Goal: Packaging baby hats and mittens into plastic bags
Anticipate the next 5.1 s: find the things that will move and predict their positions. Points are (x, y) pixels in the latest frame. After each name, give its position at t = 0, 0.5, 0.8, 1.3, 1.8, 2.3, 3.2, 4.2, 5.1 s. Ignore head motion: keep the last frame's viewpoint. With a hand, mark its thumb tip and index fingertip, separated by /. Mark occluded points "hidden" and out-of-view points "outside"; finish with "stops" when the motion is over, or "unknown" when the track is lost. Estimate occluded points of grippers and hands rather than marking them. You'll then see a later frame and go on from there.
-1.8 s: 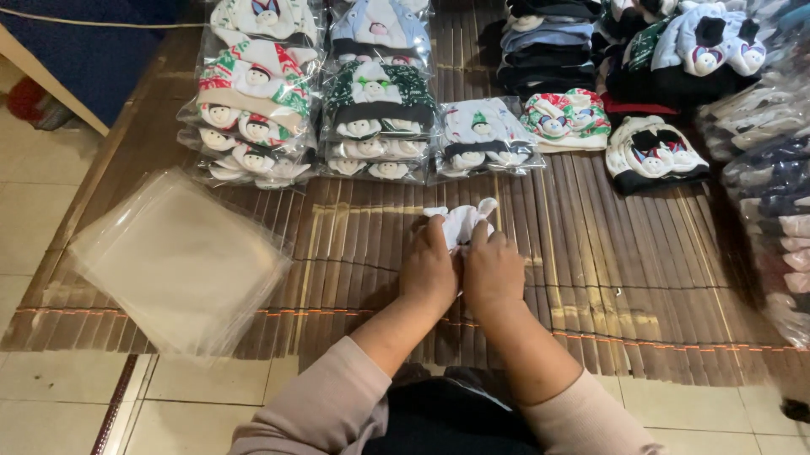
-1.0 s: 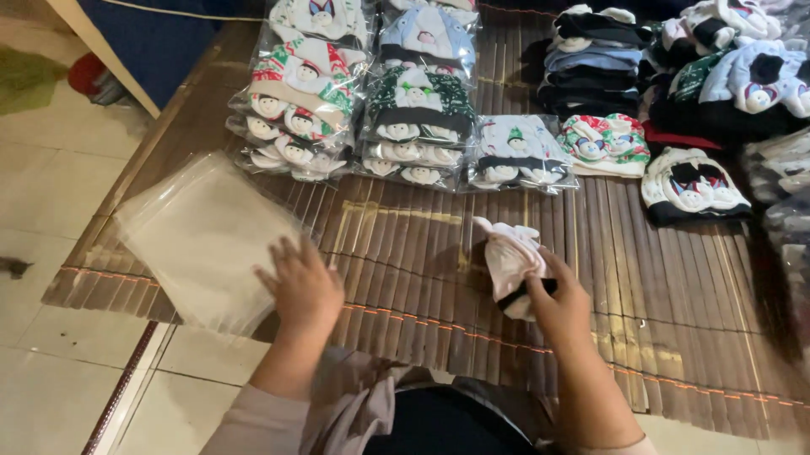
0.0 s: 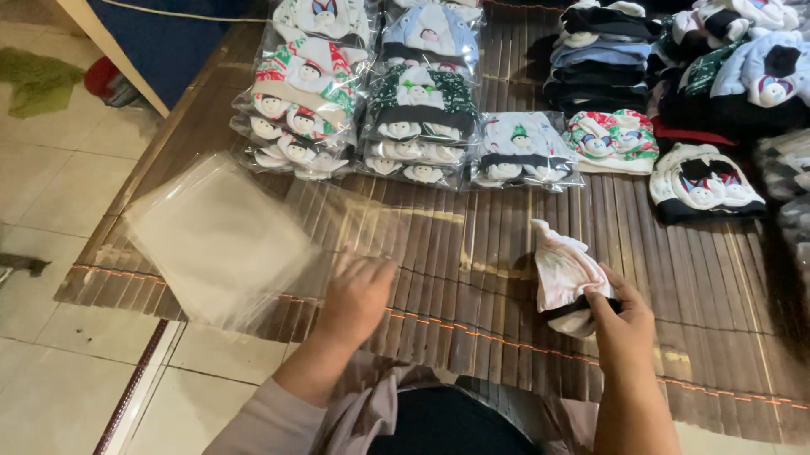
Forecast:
pale pink baby hat with tucked-in mittens: (570, 279) (628, 286) (620, 288) (602, 278) (611, 282) (517, 365) (547, 317) (490, 275) (478, 257)
clear plastic bag: (354, 246) (484, 264) (473, 261) (482, 262) (481, 247) (496, 250) (516, 261) (499, 259) (480, 265)
left hand: (388, 275)/(392, 261) (505, 338)/(513, 328) (488, 329)/(491, 318) (468, 342)/(473, 322) (472, 300)/(466, 300) (479, 320)/(485, 311) (508, 293)/(525, 279) (506, 316)/(537, 306) (513, 347)/(543, 340)
right hand: (592, 293)/(598, 269) (652, 307)/(664, 283) (642, 310)/(657, 285) (611, 307)/(627, 275) (629, 313)/(642, 281) (557, 384)/(540, 349) (554, 355)/(596, 335) (502, 333)/(519, 302) (492, 322)/(497, 290)

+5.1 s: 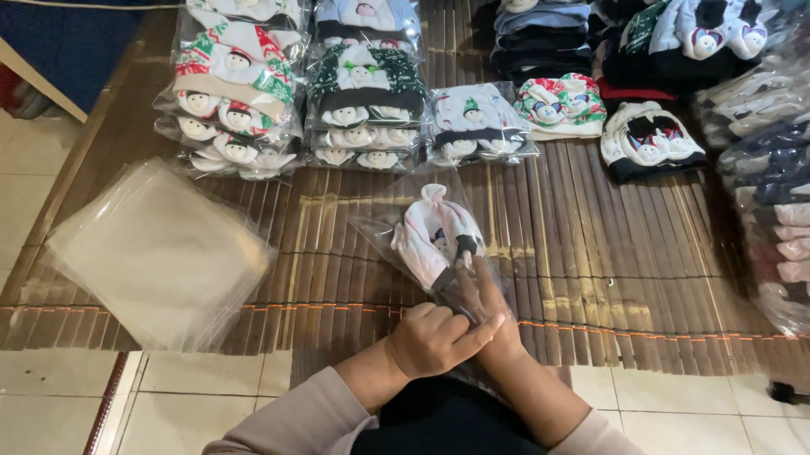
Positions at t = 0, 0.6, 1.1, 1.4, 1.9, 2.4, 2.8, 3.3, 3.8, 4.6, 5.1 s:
clear plastic bag: (434, 249) (434, 249) (436, 250) (438, 251) (443, 247) (443, 245) (443, 247) (439, 258) (436, 261) (450, 266) (447, 273)
left hand: (475, 326)/(502, 315) (478, 322)/(488, 306) (464, 328)/(488, 316) (467, 330)/(488, 312) (467, 329)/(486, 312) (458, 321)/(482, 304) (462, 325)/(484, 309) (440, 343)/(461, 334) (426, 348)/(445, 340) (447, 243)/(443, 203) (451, 253)/(440, 207)
right hand: (457, 303)/(458, 271) (446, 310)/(441, 272) (425, 298)/(424, 257) (417, 292)/(418, 251) (414, 292)/(417, 250) (421, 292)/(428, 249) (426, 292)/(433, 251) (529, 320)/(515, 318) (504, 301)/(500, 293) (459, 239)/(458, 209) (452, 245)/(456, 210)

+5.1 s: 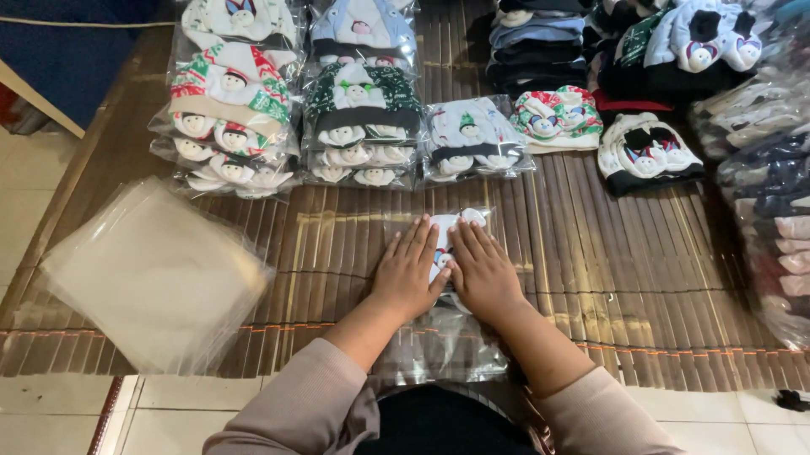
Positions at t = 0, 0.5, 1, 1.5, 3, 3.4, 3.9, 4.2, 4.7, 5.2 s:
pale pink baby hat with tucked-in mittens: (444, 257) (447, 259) (447, 260) (449, 256) (456, 248) (453, 253) (458, 250) (461, 258) stops
clear plastic bag: (444, 291) (447, 289) (448, 290) (454, 290) (458, 265) (454, 268) (459, 256) (461, 261) (462, 273) (460, 268)
left hand: (447, 270)/(437, 224) (416, 262)/(395, 222) (398, 303)/(382, 274) (398, 279)/(377, 254) (394, 264)/(402, 231) (389, 263)/(394, 237) (405, 294)/(413, 287) (402, 299)/(402, 278) (389, 274)/(393, 256) (458, 260)/(457, 219)
right hand: (449, 262)/(452, 228) (485, 259)/(504, 226) (501, 306)/(505, 294) (513, 292)/(522, 268) (544, 278)/(539, 240) (530, 287)/(534, 242) (521, 302)/(516, 292) (515, 315)/(524, 291) (529, 303)/(533, 278) (465, 259)/(467, 224)

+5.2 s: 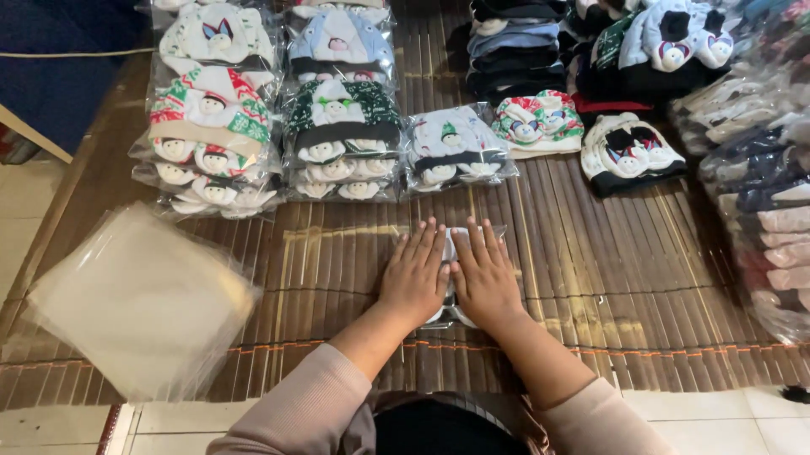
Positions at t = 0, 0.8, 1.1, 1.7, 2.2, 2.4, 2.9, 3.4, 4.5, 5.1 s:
pale pink baby hat with tucked-in mittens: (451, 272) (446, 270) (446, 271) (446, 273) (449, 275) (451, 277) (447, 278) (552, 170) (462, 136) (453, 96)
clear plastic bag: (451, 276) (446, 272) (446, 273) (446, 275) (450, 279) (451, 281) (447, 281) (552, 175) (462, 138) (453, 99)
bagged white hat set with dark brim: (457, 148) (457, 148) (457, 148) (457, 148) (457, 148) (457, 148) (457, 148) (457, 148) (457, 148) (439, 123)
left hand: (447, 268)/(444, 227) (445, 269)/(442, 228) (444, 268)/(442, 228) (443, 268)/(441, 229) (396, 253)/(385, 228) (394, 287)/(373, 278) (407, 279)/(396, 256) (360, 281)/(368, 265) (359, 301)/(365, 284) (358, 302)/(366, 286)
right hand: (454, 266)/(455, 231) (452, 265)/(451, 231) (452, 266)/(451, 231) (452, 267)/(451, 233) (434, 336)/(429, 268) (436, 336)/(425, 281) (446, 330)/(436, 285) (564, 185)/(562, 154) (462, 184)/(436, 150) (444, 139)/(424, 106)

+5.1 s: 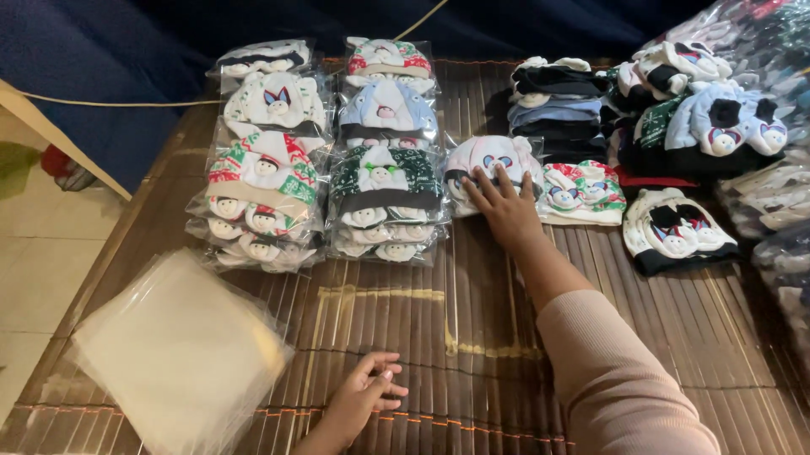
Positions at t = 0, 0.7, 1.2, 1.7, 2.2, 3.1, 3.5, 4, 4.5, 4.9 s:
red, green and white baby hat: (582, 197) (582, 197) (584, 196) (607, 233) (494, 382) (499, 387) (499, 387) (499, 377) (518, 328) (487, 342)
red and green baby mitten: (562, 187) (562, 187) (559, 186) (587, 190) (466, 356) (410, 335) (406, 342) stops
red and green baby mitten: (600, 183) (600, 183) (603, 181) (629, 196) (526, 361) (616, 375) (608, 394) stops
left hand: (387, 376)/(396, 358) (386, 378)/(395, 359) (387, 373)/(396, 359) (392, 373)/(400, 360) (427, 367)/(419, 341) (409, 365)/(417, 333) (443, 413)/(457, 381) (438, 397)/(447, 365) (442, 314)/(456, 300) (454, 360)/(475, 342)
right hand: (484, 209)/(465, 178) (559, 191)/(563, 154) (581, 212)/(573, 183) (622, 205)/(614, 176) (496, 395)/(475, 349) (622, 383)/(624, 368) (551, 425)/(549, 391) (545, 424)/(536, 384) (587, 327)/(566, 299) (540, 382)/(514, 341)

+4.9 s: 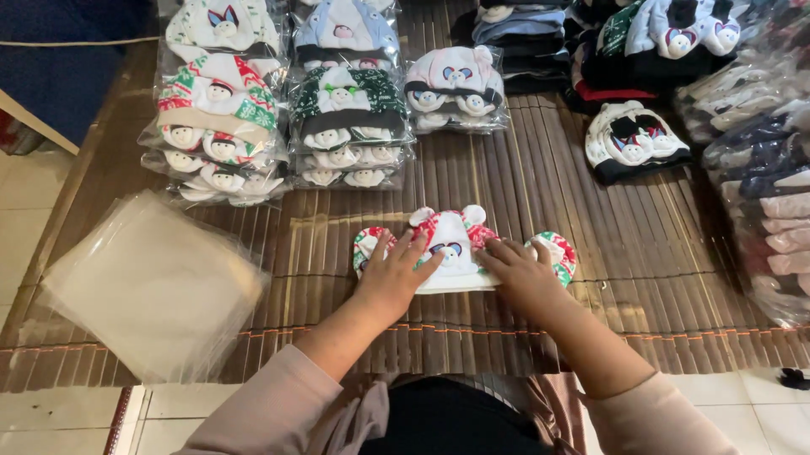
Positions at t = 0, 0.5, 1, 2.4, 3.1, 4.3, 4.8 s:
red, green and white baby hat: (452, 253) (459, 253) (462, 251) (471, 235) (473, 242) (476, 228) (471, 227)
red and green baby mitten: (370, 249) (370, 249) (370, 249) (370, 249) (376, 251) (455, 261) (450, 260)
red and green baby mitten: (554, 257) (551, 260) (568, 250) (506, 264) (498, 270) stops
left hand: (422, 271)/(440, 252) (455, 271)/(466, 259) (466, 253)/(470, 243) (461, 257)/(475, 239) (470, 279)/(472, 249) (443, 246)/(445, 236) (436, 248)/(445, 242)
right hand: (503, 289)/(478, 253) (534, 299)/(524, 261) (567, 272)/(574, 240) (487, 284)/(489, 274) (369, 270)/(358, 260) (460, 285)/(447, 259) (442, 276)/(432, 255)

